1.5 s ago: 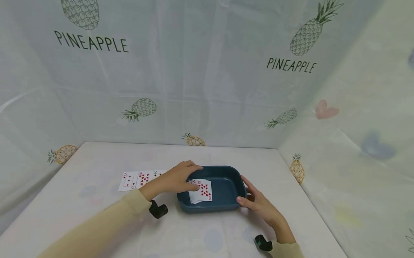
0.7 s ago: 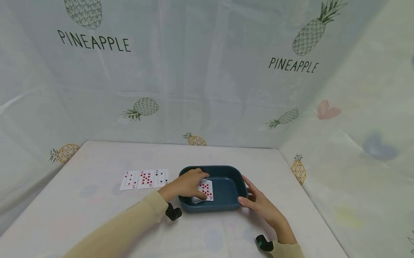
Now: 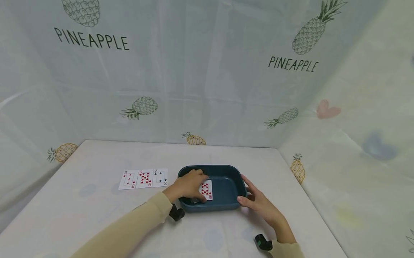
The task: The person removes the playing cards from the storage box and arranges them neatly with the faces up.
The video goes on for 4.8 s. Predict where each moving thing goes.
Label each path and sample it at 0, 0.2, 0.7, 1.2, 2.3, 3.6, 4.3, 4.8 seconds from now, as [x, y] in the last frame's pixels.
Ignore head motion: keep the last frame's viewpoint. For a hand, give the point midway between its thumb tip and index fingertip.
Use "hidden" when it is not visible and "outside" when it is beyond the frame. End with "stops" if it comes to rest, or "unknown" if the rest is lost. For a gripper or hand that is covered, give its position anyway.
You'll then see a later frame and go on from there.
ten of hearts playing card: [205, 190] [206, 189] [207, 188] [207, 187] [204, 181] [181, 168] [162, 169] [145, 170]
left hand: [208, 192] [209, 192] [210, 191] [211, 190] [208, 184] [183, 170] [163, 171] [145, 173]

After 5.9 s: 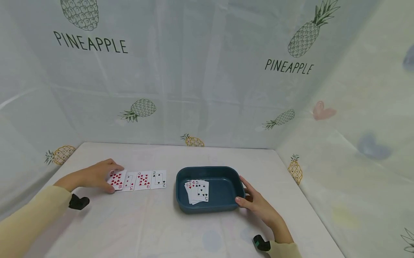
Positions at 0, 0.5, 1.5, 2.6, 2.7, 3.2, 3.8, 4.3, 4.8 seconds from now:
left hand: [117, 183] [112, 185] [110, 186] [130, 176] [134, 176] [155, 175] [180, 180] [199, 185] [205, 189]

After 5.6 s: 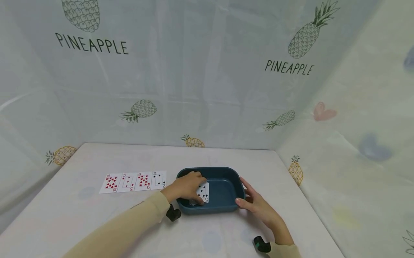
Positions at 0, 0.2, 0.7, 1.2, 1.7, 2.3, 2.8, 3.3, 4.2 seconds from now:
five of spades playing card: [202, 192] [202, 192] [203, 191] [203, 189] [199, 183] [188, 176] [175, 173] [163, 171] [140, 174]
left hand: [206, 195] [206, 195] [207, 195] [208, 192] [204, 186] [191, 179] [179, 175] [166, 174] [143, 177]

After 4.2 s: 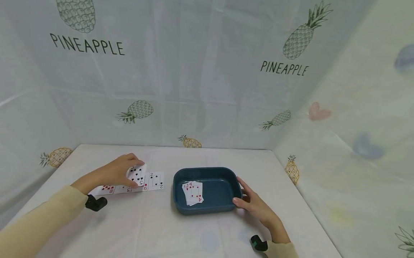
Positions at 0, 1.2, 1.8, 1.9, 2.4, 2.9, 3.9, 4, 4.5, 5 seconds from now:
five of spades playing card: [136, 175] [100, 181] [90, 185] stops
left hand: [140, 177] [101, 185] [90, 189] [90, 189] [90, 189] [105, 170] [176, 178] [183, 181] [198, 190] [200, 194]

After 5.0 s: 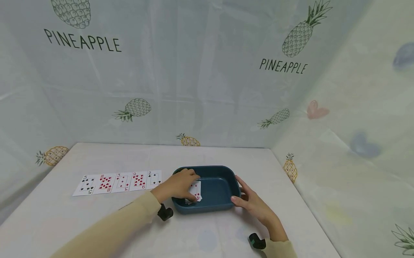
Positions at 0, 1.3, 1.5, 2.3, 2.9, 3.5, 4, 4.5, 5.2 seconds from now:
four of diamonds playing card: [195, 191] [196, 190] [197, 189] [192, 180] [165, 178] [154, 190] [153, 198] stops
left hand: [198, 192] [201, 193] [202, 192] [197, 181] [170, 180] [158, 194] [156, 202] stops

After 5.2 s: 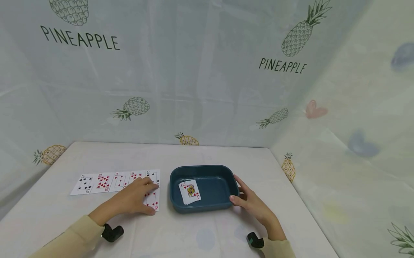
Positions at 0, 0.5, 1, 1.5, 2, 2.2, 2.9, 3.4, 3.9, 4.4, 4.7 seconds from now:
left hand: [156, 203] [157, 203] [158, 203] [166, 185] [187, 183] [192, 187] [194, 193] [195, 194] [197, 192] stops

